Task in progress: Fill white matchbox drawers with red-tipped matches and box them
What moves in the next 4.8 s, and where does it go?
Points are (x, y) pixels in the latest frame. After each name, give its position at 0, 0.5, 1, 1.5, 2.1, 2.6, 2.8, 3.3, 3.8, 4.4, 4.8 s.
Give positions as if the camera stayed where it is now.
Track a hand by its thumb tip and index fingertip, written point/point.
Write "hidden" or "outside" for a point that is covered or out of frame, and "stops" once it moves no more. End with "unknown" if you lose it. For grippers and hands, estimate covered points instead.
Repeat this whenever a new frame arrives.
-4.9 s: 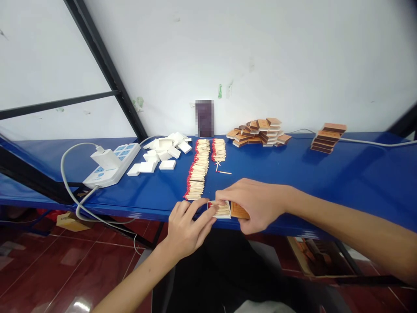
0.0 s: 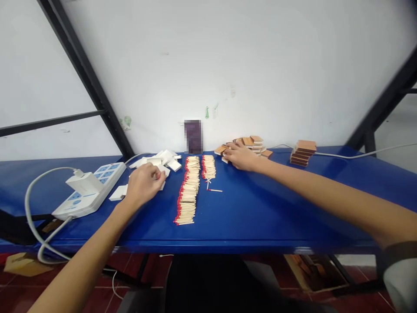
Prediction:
brown matchbox sleeve: (227, 158) (232, 163) (243, 172) stops
white matchbox drawer: (157, 184) (156, 183) (222, 226) (213, 215) stops
left hand: (164, 172)/(156, 178) (159, 169)/(163, 166) (216, 223)/(215, 222) (198, 246)/(190, 264) (208, 250)/(189, 274) (208, 248)/(205, 264) stops
right hand: (231, 160)/(226, 159) (241, 173)/(234, 169) (246, 176)/(245, 175) (224, 189)/(221, 187) (211, 187)/(206, 186) (213, 186)/(213, 188) (211, 184)/(213, 187) (211, 180)/(210, 183) (212, 182)/(211, 185) (215, 187)/(206, 189) (213, 187)/(210, 191)

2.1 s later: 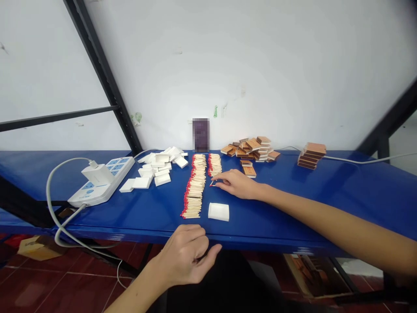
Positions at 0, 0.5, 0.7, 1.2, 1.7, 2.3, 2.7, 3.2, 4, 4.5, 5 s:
left hand: (214, 242)/(196, 263) (214, 241)/(210, 256) (214, 242)/(212, 255) (213, 242)/(210, 258) stops
right hand: (217, 185)/(212, 183) (219, 183)/(219, 185) (218, 181)/(219, 184) (217, 178)/(216, 180) (218, 180)/(217, 182) (221, 184)/(212, 186) (219, 185)/(216, 188) (219, 186)/(221, 188) (218, 185)/(213, 183) (220, 190)/(210, 188) (221, 191)/(211, 190)

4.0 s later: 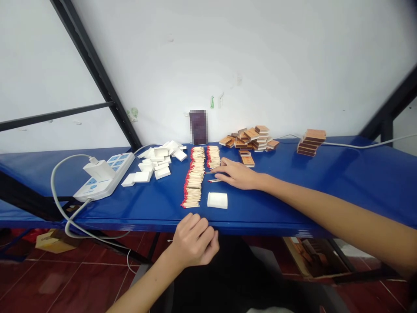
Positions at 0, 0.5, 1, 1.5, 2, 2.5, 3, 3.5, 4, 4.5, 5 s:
left hand: (213, 230)/(209, 242) (213, 230)/(208, 242) (213, 230)/(208, 243) (213, 231)/(223, 223) (219, 243)/(226, 235) (220, 246)/(225, 234) (220, 244)/(225, 234) stops

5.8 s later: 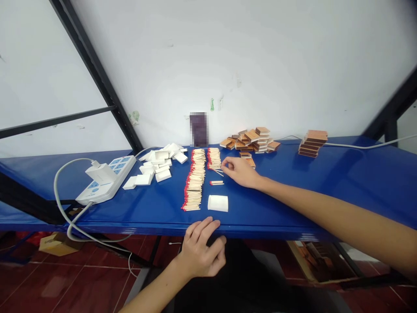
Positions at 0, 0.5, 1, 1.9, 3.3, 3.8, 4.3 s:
right hand: (221, 169)/(222, 171) (219, 177)/(221, 178) (220, 175)/(212, 177) (219, 178)/(219, 181) (222, 182)/(212, 185) (222, 181)/(212, 184) (223, 177)/(213, 178)

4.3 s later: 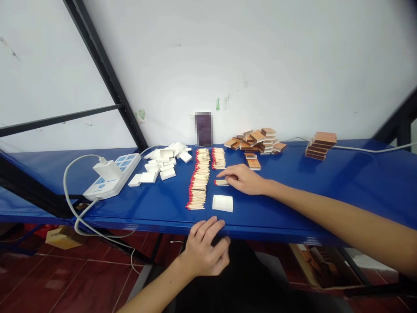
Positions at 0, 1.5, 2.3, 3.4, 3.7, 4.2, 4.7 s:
right hand: (228, 177)/(217, 177) (225, 174)/(219, 170) (222, 174)/(217, 169) (223, 174)/(221, 176) (221, 172)/(217, 173) (218, 174)/(216, 174) (218, 174)/(217, 176)

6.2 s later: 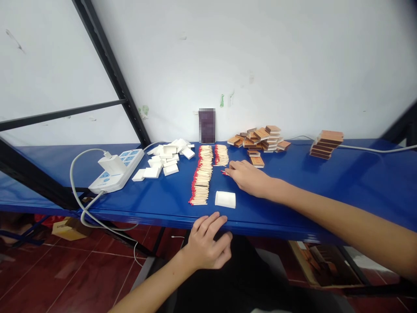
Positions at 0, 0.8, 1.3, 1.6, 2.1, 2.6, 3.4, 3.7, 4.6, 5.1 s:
white matchbox drawer: (225, 199) (225, 199) (225, 199) (225, 199) (225, 199) (222, 201) (221, 213) (219, 213) stops
small bunch of red-tipped matches: (227, 173) (226, 176) (228, 176) (229, 176) (230, 175) (226, 198) (222, 213) (220, 215) stops
left hand: (226, 241)/(230, 237) (226, 240)/(230, 237) (226, 240)/(230, 237) (226, 240)/(230, 236) (226, 240)/(230, 236) (226, 230)/(230, 222) (220, 216)/(218, 211) (218, 219)/(218, 215) stops
right hand: (234, 175)/(229, 177) (229, 178)/(227, 179) (232, 178)/(228, 178) (232, 178)/(228, 177) (233, 179)/(228, 178) (230, 202)/(224, 202) (225, 218)/(219, 220) (225, 212)/(223, 219) (228, 215)/(224, 215) (227, 219)/(223, 218)

